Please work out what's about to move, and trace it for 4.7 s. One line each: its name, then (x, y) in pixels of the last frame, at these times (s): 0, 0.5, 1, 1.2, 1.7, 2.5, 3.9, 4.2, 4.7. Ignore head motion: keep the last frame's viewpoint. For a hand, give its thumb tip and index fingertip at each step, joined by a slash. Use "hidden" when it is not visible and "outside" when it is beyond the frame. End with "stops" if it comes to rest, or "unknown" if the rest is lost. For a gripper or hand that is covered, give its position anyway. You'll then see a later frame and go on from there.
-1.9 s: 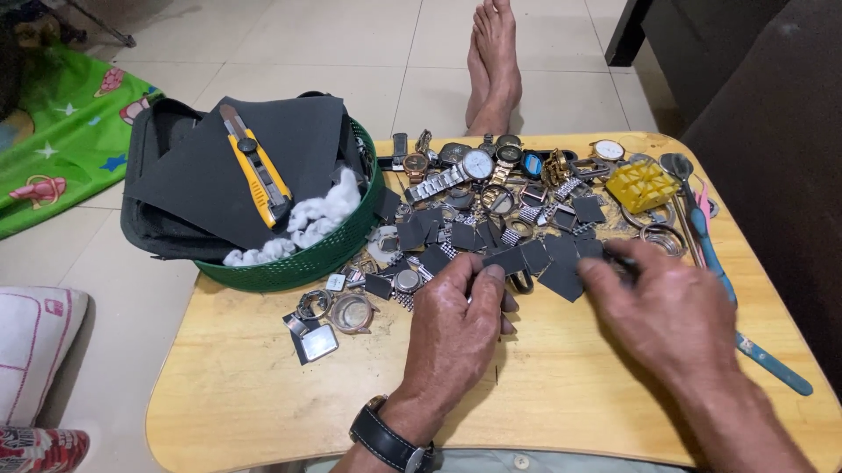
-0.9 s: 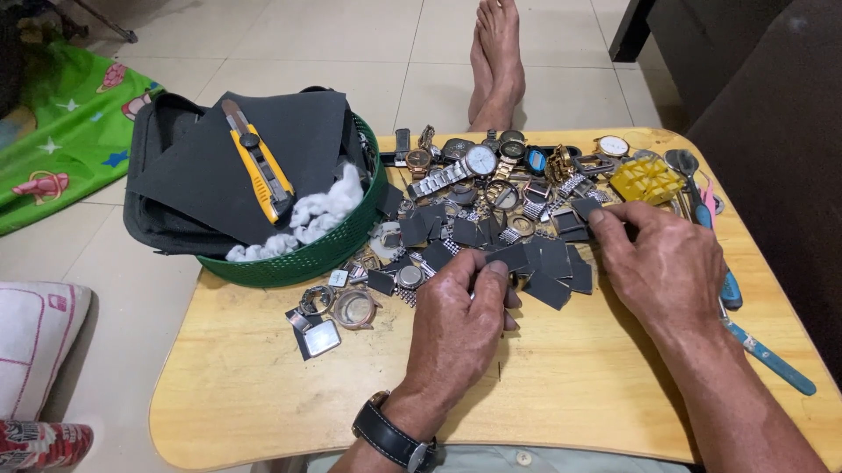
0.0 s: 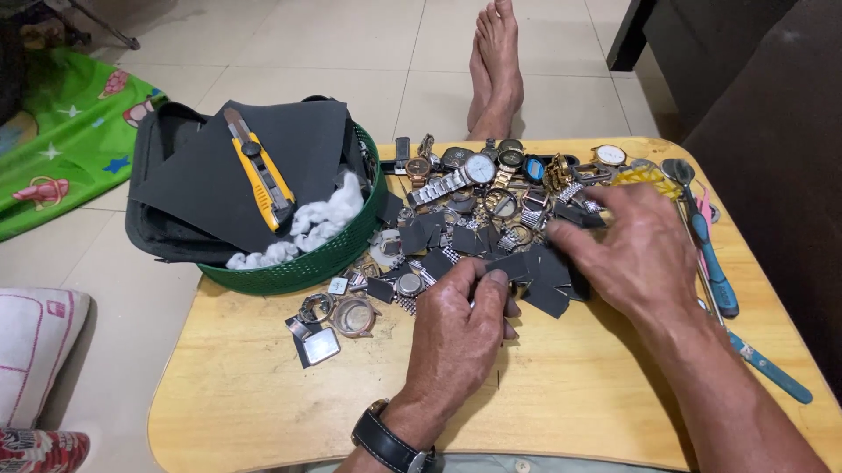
silver metal-band wristwatch: hidden hidden hidden hidden (479, 304) (484, 307) (454, 296) stops
black tweezers: hidden hidden hidden hidden hidden hidden (513, 279) (495, 251) (509, 262)
dark sandpaper strip: (508, 267) (506, 267) (502, 262) (504, 264) (518, 271) (526, 278) (489, 273) stops
dark sandpaper square: (546, 298) (546, 298) (556, 281) (574, 274) (570, 267) (572, 252) hidden hidden hidden
left hand: (504, 282)/(508, 297) (504, 281)/(510, 298) (500, 277)/(506, 295) (503, 280)/(507, 295) (512, 287)/(509, 288) (517, 293)/(521, 288) (468, 289)/(476, 289) stops
right hand: (549, 228)/(584, 192) (605, 220)/(606, 213) (542, 296)/(537, 277) (577, 256)/(588, 240) (591, 261)/(596, 236) (589, 247)/(611, 216) (540, 256)/(534, 235) (509, 269)/(512, 264) (508, 292)/(540, 283)

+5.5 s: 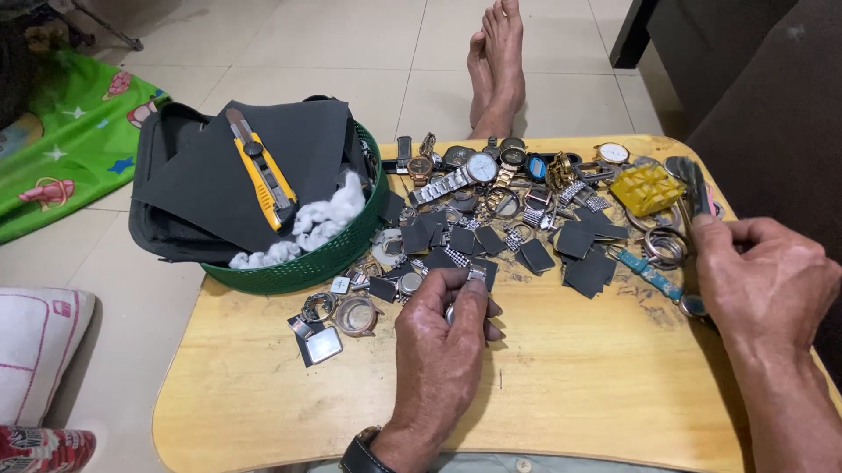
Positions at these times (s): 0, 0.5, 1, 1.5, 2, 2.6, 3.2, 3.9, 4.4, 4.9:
silver metal-band wristwatch: (463, 294) (478, 292) (497, 283) (505, 290) (495, 290) (498, 284) (495, 296) stops
small dark sandpaper piece: (588, 273) (591, 270) (534, 265) (519, 271) (521, 263) (520, 279) (509, 278) hidden hidden (521, 270)
black tweezers: (696, 194) (694, 235) stops
left hand: (482, 288)/(488, 288) (499, 291)/(502, 289) (503, 286)/(518, 287) (518, 297)/(537, 305) (517, 292)/(520, 293) (508, 288)/(524, 281) (519, 297)/(525, 257) (511, 301)/(478, 235) (513, 303)/(482, 231) (516, 299)/(502, 267)
right hand: (719, 220)/(733, 235) (570, 268)/(587, 258) (542, 280)/(529, 253) (528, 275)/(522, 253) (527, 266)/(533, 244) (521, 263)/(518, 252) (515, 274)/(515, 245) (509, 272)/(511, 245) (505, 283)/(501, 247) (524, 262)/(526, 242)

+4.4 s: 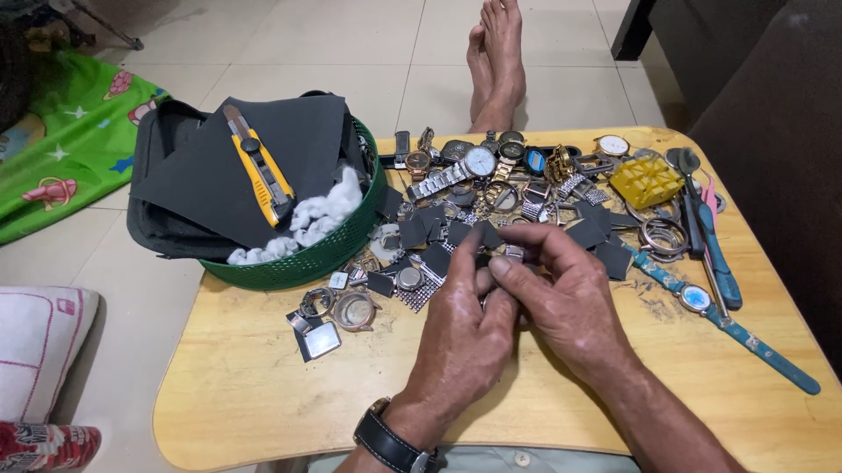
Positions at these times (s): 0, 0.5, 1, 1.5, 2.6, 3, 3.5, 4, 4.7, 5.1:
silver metal-band wristwatch: (489, 292) (493, 291) (486, 297) (495, 291) (507, 299) (502, 296) (500, 297) (504, 287) (491, 284) (489, 281)
left hand: (509, 294)/(477, 223) (512, 290)/(498, 259) (512, 293)/(515, 285) (506, 294)/(516, 286) (499, 291)/(519, 280) (495, 293)/(490, 249) (491, 288)/(490, 247) (513, 300)/(490, 243) (505, 295)/(486, 234) (501, 292)/(466, 229)
right hand: (501, 275)/(497, 239) (519, 254)/(521, 233) (513, 276)/(505, 249) (509, 261)/(506, 240) (512, 258)/(513, 237) (507, 258)/(511, 234) (502, 271)/(489, 253) (517, 261)/(519, 238) (503, 266)/(494, 237) (501, 267)/(502, 231)

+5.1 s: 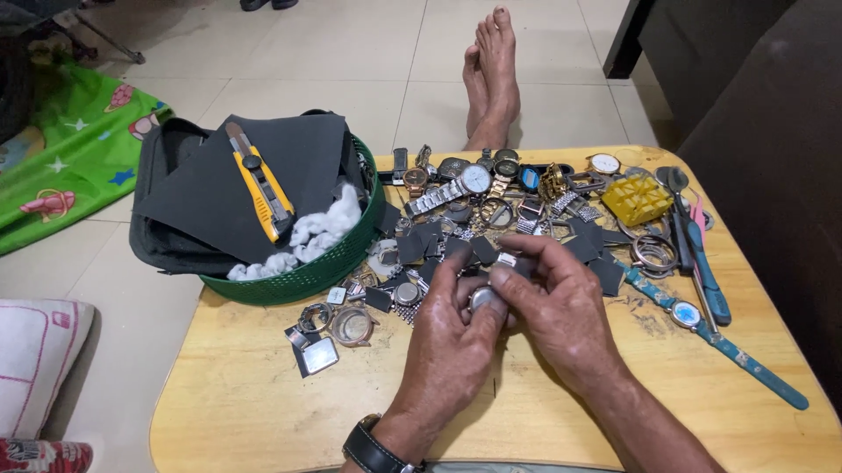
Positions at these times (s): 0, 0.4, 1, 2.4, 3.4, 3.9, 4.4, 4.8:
small dark sandpaper piece: (521, 267) (512, 269) (499, 273) hidden (503, 278) (501, 286) (495, 270) (499, 274)
left hand: (498, 308)/(464, 245) (505, 313)/(477, 250) (498, 306)/(465, 247) (499, 316)/(470, 247) (506, 319)/(488, 250) (500, 312)/(455, 240) (504, 318)/(493, 256) (501, 314)/(472, 247)
right hand: (498, 283)/(499, 247) (509, 264)/(518, 234) (503, 273)/(496, 249) (500, 280)/(509, 240) (510, 271)/(516, 248) (504, 282)/(512, 242) (507, 269)/(501, 249) (503, 278)/(504, 262)

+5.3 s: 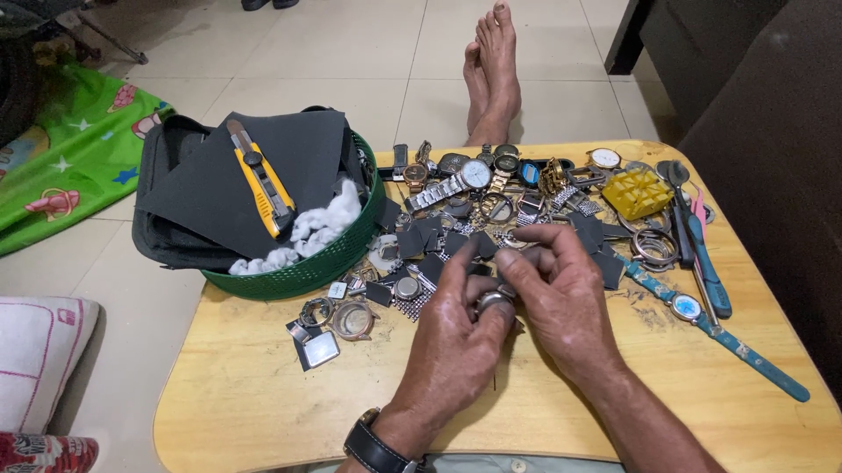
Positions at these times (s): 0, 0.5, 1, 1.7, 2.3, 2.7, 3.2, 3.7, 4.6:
small dark sandpaper piece: (502, 274) (507, 279) (514, 269) (512, 274) (510, 277) (530, 260) (512, 267) (517, 263) hidden
left hand: (502, 309)/(472, 236) (505, 309)/(505, 287) (515, 310)/(520, 300) (506, 309)/(516, 301) (502, 300)/(512, 291) (499, 297)/(508, 287) (503, 300)/(519, 294) (505, 305)/(520, 300) (509, 301)/(516, 291)
right hand: (506, 265)/(516, 236) (512, 268)/(527, 231) (518, 257)/(519, 244) (502, 272)/(517, 232) (515, 267)/(507, 244) (507, 278)/(510, 229) (514, 258)/(529, 226) (521, 251)/(526, 233) (506, 266)/(507, 249)

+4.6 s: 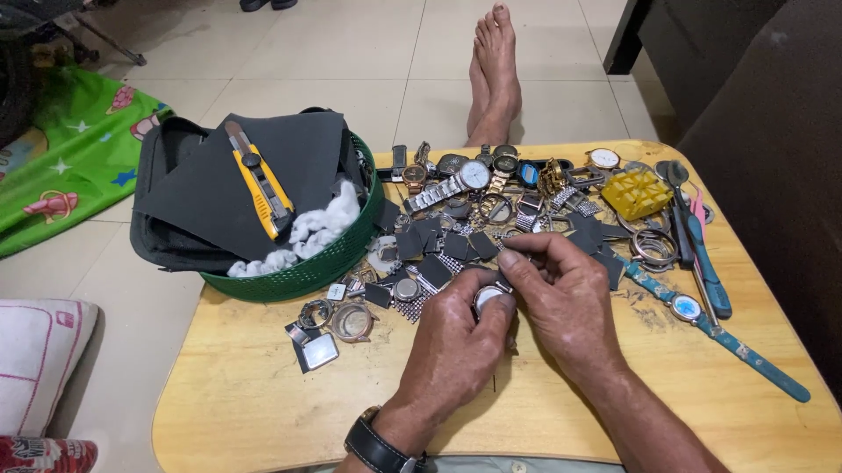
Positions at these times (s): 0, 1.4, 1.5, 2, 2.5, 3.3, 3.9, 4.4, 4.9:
left hand: (509, 302)/(515, 292) (507, 310)/(504, 279) (507, 312)/(507, 285) (510, 321)/(522, 303) (507, 314)/(511, 286) (511, 321)/(520, 296) (512, 315)/(513, 291) (511, 321)/(520, 304) (511, 320)/(513, 294)
right hand: (506, 267)/(507, 249) (512, 265)/(514, 239) (506, 268)/(512, 233) (511, 257)/(518, 236) (508, 273)/(516, 225) (517, 252)/(524, 231) (517, 259)/(525, 236) (516, 255)/(532, 233) (515, 255)/(523, 230)

